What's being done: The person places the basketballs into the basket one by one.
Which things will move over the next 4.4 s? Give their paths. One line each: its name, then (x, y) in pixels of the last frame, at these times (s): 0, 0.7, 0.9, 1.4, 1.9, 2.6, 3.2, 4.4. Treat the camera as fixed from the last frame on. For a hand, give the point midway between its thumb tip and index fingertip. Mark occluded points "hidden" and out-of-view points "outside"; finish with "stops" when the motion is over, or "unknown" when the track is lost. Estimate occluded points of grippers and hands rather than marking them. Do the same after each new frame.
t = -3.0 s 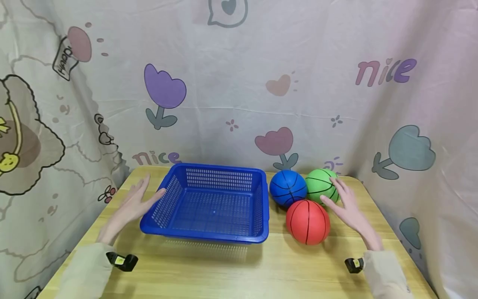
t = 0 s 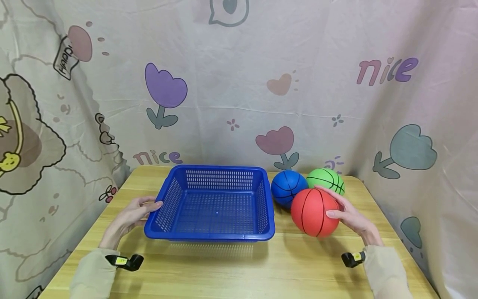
red basketball: (315, 212) (296, 189) (289, 181) (264, 170) (235, 169) (197, 179) (191, 187) (192, 189)
right hand: (318, 200) (301, 177) (292, 170) (264, 159) (233, 157) (192, 167) (186, 177) (188, 179)

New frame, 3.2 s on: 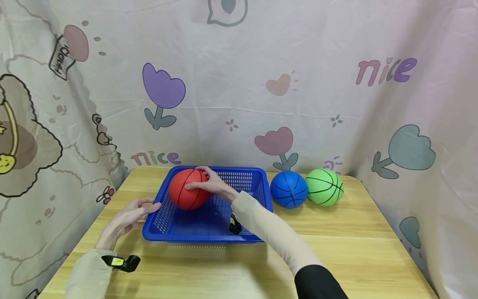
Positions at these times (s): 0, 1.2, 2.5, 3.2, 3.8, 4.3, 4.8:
right hand: (185, 178) (186, 180) (187, 182) (190, 180) (255, 165) (292, 178) (289, 178)

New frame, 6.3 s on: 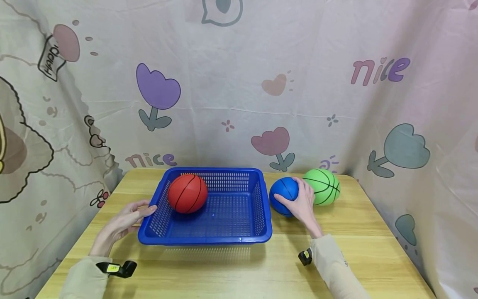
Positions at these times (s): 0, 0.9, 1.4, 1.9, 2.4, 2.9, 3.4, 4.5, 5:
blue basketball: (287, 196) (288, 197) (287, 194) (289, 185) (276, 174) (251, 182) (232, 194) (215, 211) (213, 213)
right hand: (281, 188) (283, 186) (284, 185) (288, 175) (274, 163) (246, 170) (228, 180) (211, 196) (208, 200)

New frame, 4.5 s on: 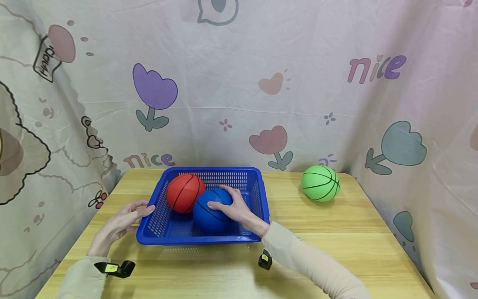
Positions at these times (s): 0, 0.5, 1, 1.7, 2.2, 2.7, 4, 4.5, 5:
right hand: (209, 195) (206, 199) (204, 204) (208, 206) (207, 207) (208, 207) (208, 207) (210, 205) (222, 190)

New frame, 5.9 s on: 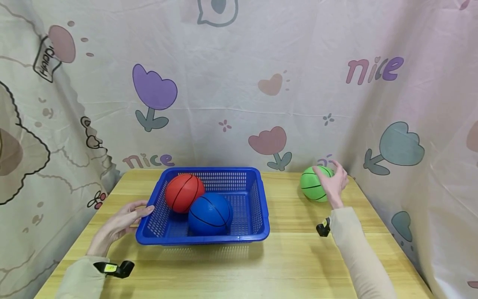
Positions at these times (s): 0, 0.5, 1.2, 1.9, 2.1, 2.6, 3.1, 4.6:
green basketball: (318, 184) (318, 183) (318, 183) (319, 183) (317, 181) (306, 172) (291, 166) (243, 175)
right hand: (322, 164) (322, 167) (321, 171) (322, 172) (321, 170) (310, 161) (295, 155) (242, 162)

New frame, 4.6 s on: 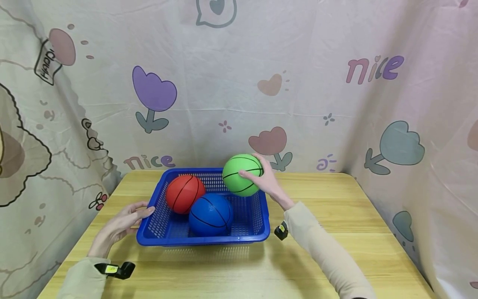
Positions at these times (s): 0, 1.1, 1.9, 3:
green basketball: (243, 175) (238, 182) (237, 187) (237, 190)
right hand: (242, 163) (234, 171) (235, 174) (237, 179)

